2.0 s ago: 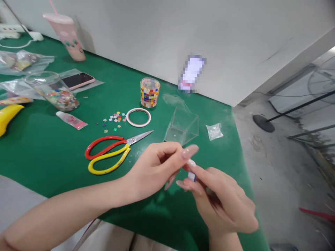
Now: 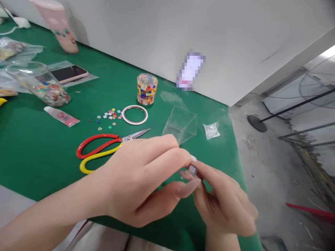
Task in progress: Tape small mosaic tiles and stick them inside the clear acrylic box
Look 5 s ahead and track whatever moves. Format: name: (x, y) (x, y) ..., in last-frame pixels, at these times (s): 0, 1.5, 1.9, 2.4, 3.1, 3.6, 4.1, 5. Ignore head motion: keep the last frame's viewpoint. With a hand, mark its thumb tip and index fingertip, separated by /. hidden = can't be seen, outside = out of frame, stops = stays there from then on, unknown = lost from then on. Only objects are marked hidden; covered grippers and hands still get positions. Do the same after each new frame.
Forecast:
small blue and white mosaic tile: (193, 169) hidden (179, 174) (182, 181) (195, 181) (202, 170) (182, 154) (192, 155)
left hand: (185, 178)/(186, 172) (164, 171)/(159, 183) (162, 173)/(163, 184) (160, 180)/(172, 189) (162, 179)/(172, 189) (156, 132)/(153, 137) (150, 127)/(149, 121) (189, 148)/(180, 131)
right hand: (199, 167)/(189, 165) (179, 167)/(172, 169) (181, 167)/(174, 170) (183, 176)/(177, 170) (183, 184)/(193, 169) (191, 170)/(195, 163) (176, 155)/(173, 153) (193, 156)/(177, 156)

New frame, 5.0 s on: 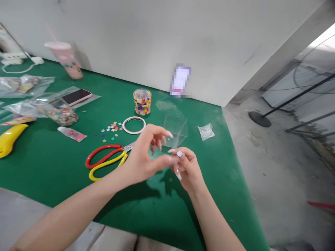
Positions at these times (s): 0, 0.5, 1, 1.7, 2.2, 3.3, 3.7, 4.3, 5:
small blue and white mosaic tile: (180, 153) (181, 163) (181, 165) (179, 162) (180, 161) (168, 143) (165, 144) (165, 143) (163, 148)
clear acrylic box: (175, 130) (175, 130) (175, 130) (175, 130) (175, 130) (175, 131) (171, 133) (170, 135) (161, 147)
left hand: (175, 148)/(169, 135) (187, 170)/(191, 163) (189, 167)/(189, 165) (179, 160)/(182, 158) (182, 162)/(184, 159) (167, 141)/(167, 141) (164, 143)/(164, 144) (166, 143)/(160, 147) (167, 150)/(150, 146)
right hand: (178, 154)/(169, 156) (176, 164)/(167, 167) (183, 161)/(168, 172) (181, 156)/(171, 169) (183, 153)/(172, 170) (171, 146)/(194, 119) (166, 145)/(186, 123) (165, 146)/(183, 123) (153, 161)/(171, 129)

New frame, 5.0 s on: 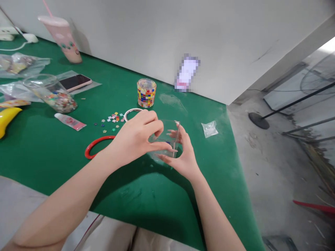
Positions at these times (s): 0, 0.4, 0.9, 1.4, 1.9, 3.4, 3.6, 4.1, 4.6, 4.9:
small blue and white mosaic tile: (169, 143) (170, 140) (173, 135) (173, 135) (173, 135) (176, 159) (177, 162) (180, 159) hidden hidden
clear acrylic box: (164, 142) (163, 146) (161, 152) (160, 154) (160, 153) (183, 134) (191, 138) (187, 134) (174, 135) (173, 134)
left hand: (172, 145)/(155, 139) (177, 147)/(170, 134) (175, 136)/(172, 132) (178, 138)/(174, 131) (176, 136)/(173, 133) (185, 182)/(180, 135) (187, 183)/(182, 143) (185, 156)/(182, 156) (186, 160)/(180, 149) (178, 154)/(178, 146)
right hand: (155, 156)/(176, 123) (156, 158)/(171, 126) (156, 157)/(165, 132) (153, 160)/(166, 132) (153, 160)/(167, 132) (175, 144)/(201, 125) (185, 141)/(211, 138) (183, 143)/(210, 126) (164, 149)/(184, 126) (162, 150)/(186, 126)

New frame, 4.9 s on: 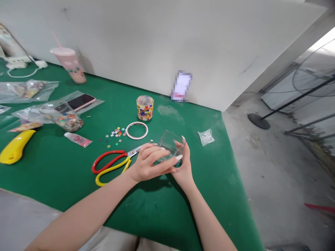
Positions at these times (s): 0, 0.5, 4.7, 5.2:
clear acrylic box: (171, 148) (171, 151) (171, 157) (171, 157)
thin white tape roll: (137, 130) (137, 130) (149, 124) (158, 155)
left hand: (176, 167)/(175, 160) (169, 163)/(168, 154) (141, 129)/(139, 125) (161, 171)/(158, 163)

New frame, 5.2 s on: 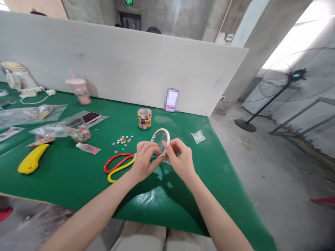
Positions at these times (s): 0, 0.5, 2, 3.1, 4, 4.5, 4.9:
thin white tape roll: (161, 142) (157, 150) (153, 149) (97, 135) (100, 141) stops
left hand: (165, 155)/(161, 151) (170, 166)/(168, 161) (166, 160)/(163, 157) (114, 138)/(112, 135) (112, 142)/(108, 137) stops
right hand: (163, 142)/(168, 153) (165, 150)/(168, 160) (163, 154)/(158, 135) (125, 161)/(128, 153) (128, 142)/(132, 136) (129, 143)/(132, 138) (128, 145)/(132, 139)

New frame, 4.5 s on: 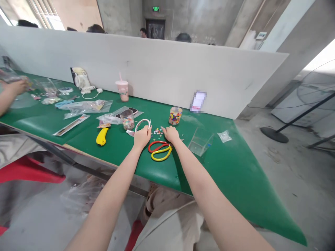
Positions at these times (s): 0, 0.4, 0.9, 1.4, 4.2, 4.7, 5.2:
thin white tape roll: (143, 129) (145, 128) (141, 126) (140, 126) (135, 122) (172, 107) (210, 102)
left hand: (152, 131)/(149, 127) (153, 131)/(149, 127) (149, 128)/(145, 126) (149, 130)/(145, 127) (146, 125)/(144, 125) (179, 112)/(179, 114) (222, 105)/(224, 110)
right hand: (162, 133)/(165, 129) (162, 135)/(165, 131) (158, 140)/(160, 136) (171, 154)/(170, 154) unknown

